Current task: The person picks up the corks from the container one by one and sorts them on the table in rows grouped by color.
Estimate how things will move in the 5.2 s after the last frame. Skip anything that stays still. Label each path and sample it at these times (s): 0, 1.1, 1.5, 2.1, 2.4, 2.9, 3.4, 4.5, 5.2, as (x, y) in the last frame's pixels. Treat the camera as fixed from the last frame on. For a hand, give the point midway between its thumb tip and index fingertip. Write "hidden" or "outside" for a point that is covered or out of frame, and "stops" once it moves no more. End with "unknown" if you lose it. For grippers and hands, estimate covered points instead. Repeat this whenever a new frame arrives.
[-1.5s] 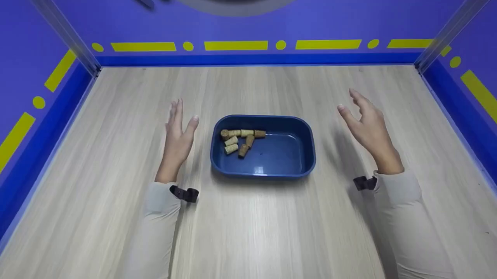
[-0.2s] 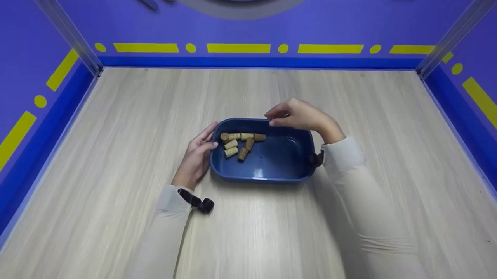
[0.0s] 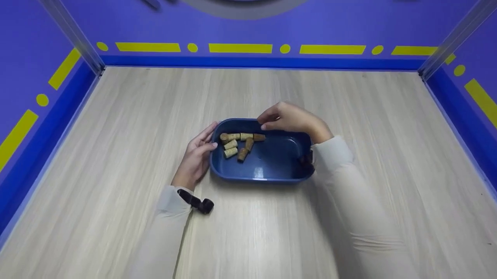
light tan cork: (246, 136) (241, 137) (241, 138) (241, 140) (241, 141) (241, 143) (243, 145) (251, 139) (260, 130)
right hand: (263, 128) (245, 141) (245, 142) (244, 146) (243, 147) (244, 146) (244, 149) (248, 143) (264, 134)

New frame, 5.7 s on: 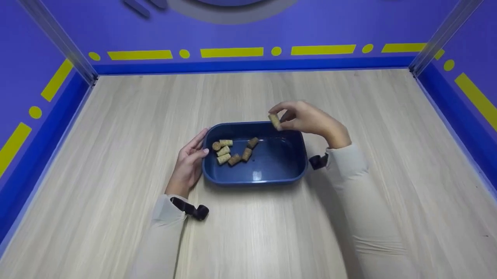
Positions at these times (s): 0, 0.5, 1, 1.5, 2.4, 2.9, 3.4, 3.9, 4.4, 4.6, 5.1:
light tan cork: (275, 121) (301, 117) (315, 124) stops
right hand: (276, 125) (303, 120) (317, 126) (321, 128) (319, 128) (320, 129) (319, 124) (296, 117) (268, 125) (260, 129) (239, 141)

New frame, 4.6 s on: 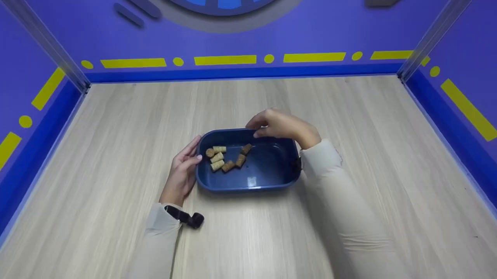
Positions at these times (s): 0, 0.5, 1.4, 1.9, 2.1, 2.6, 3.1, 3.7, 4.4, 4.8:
light tan cork: (217, 157) (217, 157) (217, 157) (217, 158) (217, 158) (221, 155) (234, 146) (256, 132) (285, 124) (300, 124)
right hand: (254, 136) (233, 148) (224, 159) (224, 160) (224, 160) (226, 155) (239, 145) (258, 138) (286, 128) (303, 126)

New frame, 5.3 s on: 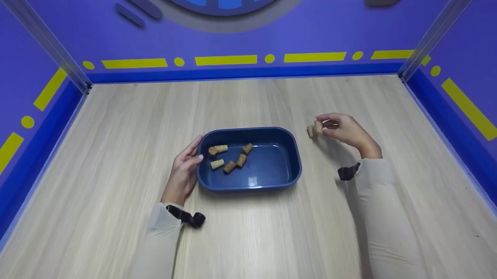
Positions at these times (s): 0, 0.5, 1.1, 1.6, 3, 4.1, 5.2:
right hand: (322, 128) (326, 132) (324, 132) (323, 133) (286, 121) (235, 145) (225, 154)

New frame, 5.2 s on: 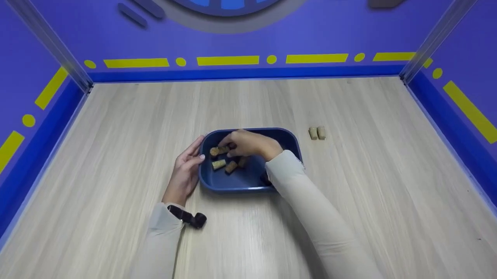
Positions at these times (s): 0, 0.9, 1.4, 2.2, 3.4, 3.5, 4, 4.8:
light tan cork: (224, 150) (222, 152) (223, 154) (231, 149) (268, 128) (272, 127) (294, 122) (320, 127)
right hand: (226, 155) (227, 156) (224, 157) (229, 152) (269, 131) (274, 130) (295, 126) (321, 128)

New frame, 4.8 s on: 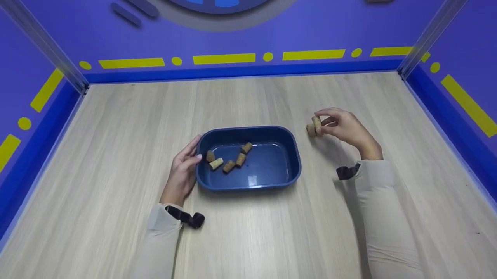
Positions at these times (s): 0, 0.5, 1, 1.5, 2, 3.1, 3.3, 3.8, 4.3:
light tan cork: (317, 124) (325, 126) (328, 129) stops
right hand: (319, 126) (328, 127) (331, 130) (330, 131) (329, 132) (326, 121) (317, 117) (293, 120) (263, 129)

